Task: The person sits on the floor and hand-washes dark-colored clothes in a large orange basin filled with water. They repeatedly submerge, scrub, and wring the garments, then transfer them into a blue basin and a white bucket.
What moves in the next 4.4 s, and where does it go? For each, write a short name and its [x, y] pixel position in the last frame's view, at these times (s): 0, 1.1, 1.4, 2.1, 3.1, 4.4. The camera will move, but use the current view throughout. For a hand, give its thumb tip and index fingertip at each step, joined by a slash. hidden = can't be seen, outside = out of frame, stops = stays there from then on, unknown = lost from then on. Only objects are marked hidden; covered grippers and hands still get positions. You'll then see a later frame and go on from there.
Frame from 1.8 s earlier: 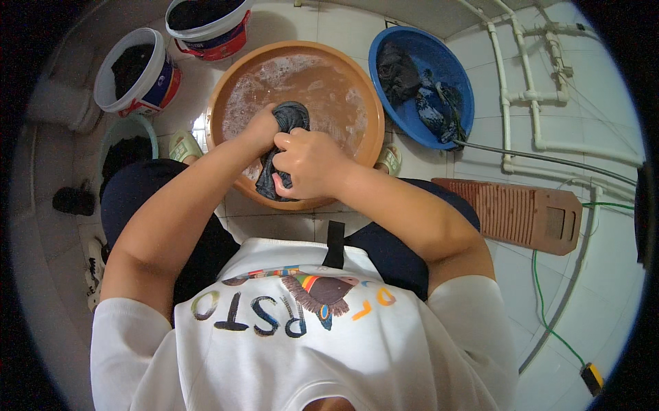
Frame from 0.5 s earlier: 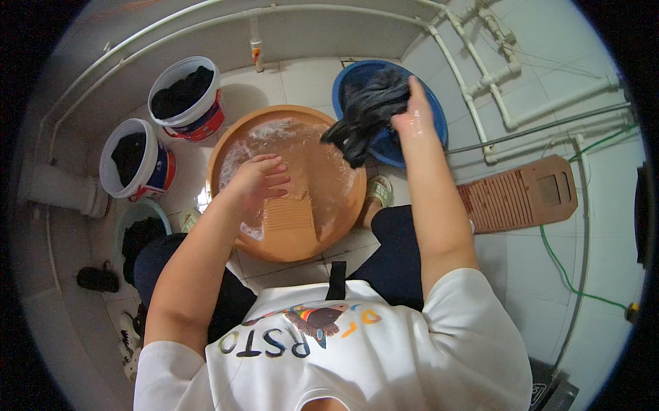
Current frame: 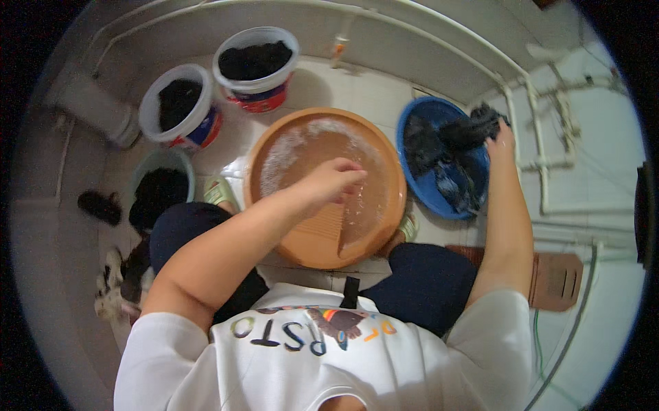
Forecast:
white bucket with red and blue label: [181, 109] [181, 109] [181, 109] [196, 125] [210, 139] [210, 139]
dark olive-green garment: [178, 102] [178, 102] [178, 102] [178, 102] [215, 146] [202, 105]
left hand: [363, 171]/[359, 172] [286, 77]/[299, 83] [227, 61]/[238, 63] [239, 61]/[251, 63] [192, 95]/[207, 95] [93, 120]/[95, 114]
right hand: [497, 117]/[499, 120] [274, 123]/[276, 117] [198, 131]/[188, 113] [224, 153]/[229, 150] [217, 137]/[217, 133] [228, 75]/[223, 63]

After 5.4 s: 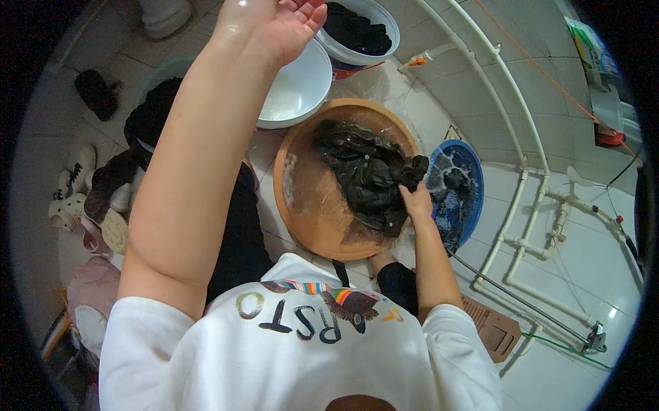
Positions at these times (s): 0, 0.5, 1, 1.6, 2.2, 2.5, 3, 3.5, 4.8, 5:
white bucket with red and blue label: [291, 84] [291, 84] [238, 47] [335, 51] [367, 48] [396, 54] [452, 77] [429, 93] [423, 120] [423, 120]
dark olive-green garment: [369, 175] [372, 161] [372, 161] [372, 161] [372, 161] [372, 161] [372, 161] [372, 161] [353, 172] [350, 174]
left hand: outside outside outside outside outside outside [340, 2]/[354, 8] [387, 59]/[394, 69] [341, 156]/[343, 142] [342, 143]/[339, 136]
right hand: [406, 189]/[418, 186] [307, 115]/[315, 120] [324, 34]/[318, 41] outside/[375, 1] [348, 44]/[383, 37] [399, 48]/[424, 44] [490, 110]/[484, 112] [424, 121]/[422, 124] [371, 169]/[374, 165] [378, 160]/[383, 164]

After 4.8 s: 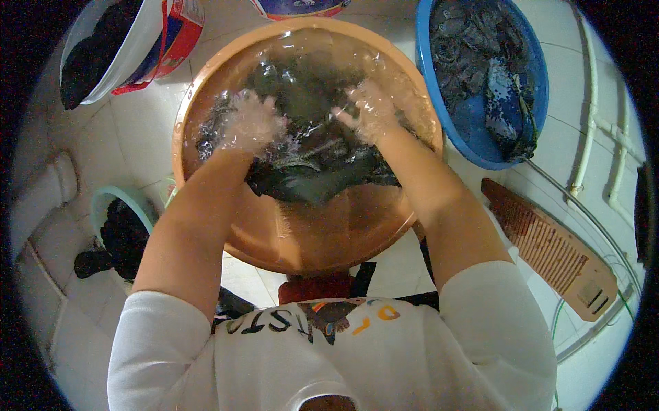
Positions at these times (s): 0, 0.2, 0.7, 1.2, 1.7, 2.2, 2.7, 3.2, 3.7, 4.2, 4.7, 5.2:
dark olive-green garment: [309, 139] [309, 140] [302, 164] [303, 149] [303, 153] [305, 167] [303, 162] [304, 155] [297, 181] [298, 163] [299, 160] [310, 160]
left hand: [281, 125]/[271, 104] [274, 103]/[267, 95] [265, 151]/[237, 145] [277, 134]/[267, 113] [276, 96]/[270, 88] [290, 148]/[277, 118] [295, 160]/[293, 125] [284, 100]/[276, 93] [304, 168]/[289, 146] [299, 170]/[293, 143] [297, 108]/[294, 88] [256, 144]/[247, 122]
right hand: [334, 110]/[343, 91] [334, 90]/[354, 80] [360, 115]/[379, 126] [319, 146]/[323, 112] [323, 90]/[333, 72] [306, 216]/[298, 200] [326, 131]/[329, 100] [320, 90]/[331, 78] [318, 188]/[329, 146] [323, 173]/[328, 145] [321, 95]/[335, 91] [377, 144]/[392, 132]

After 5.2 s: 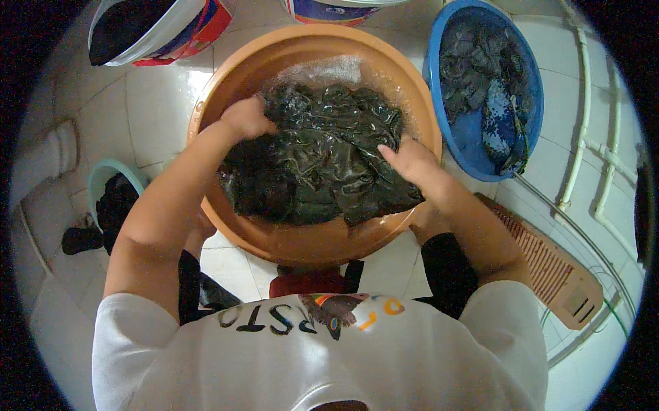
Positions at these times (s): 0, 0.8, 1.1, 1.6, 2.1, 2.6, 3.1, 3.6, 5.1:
dark olive-green garment: [321, 154] [316, 159] [314, 155] [317, 157] [311, 165] [318, 153] [314, 143] [306, 158] [376, 145]
left hand: [271, 132]/[265, 111] [285, 129]/[285, 94] [285, 110]/[282, 94] [316, 118]/[306, 92] [297, 165]/[284, 138] [311, 110]/[299, 97] [304, 116]/[282, 90] [265, 200]/[255, 182] [258, 193]/[247, 167]
right hand: [383, 148]/[398, 139] [347, 136]/[349, 107] [340, 109]/[346, 92] [321, 194]/[334, 193] [334, 205]/[331, 155] [349, 135]/[351, 98] [348, 99]/[363, 96] [372, 169]/[377, 155] [514, 170]/[503, 156]

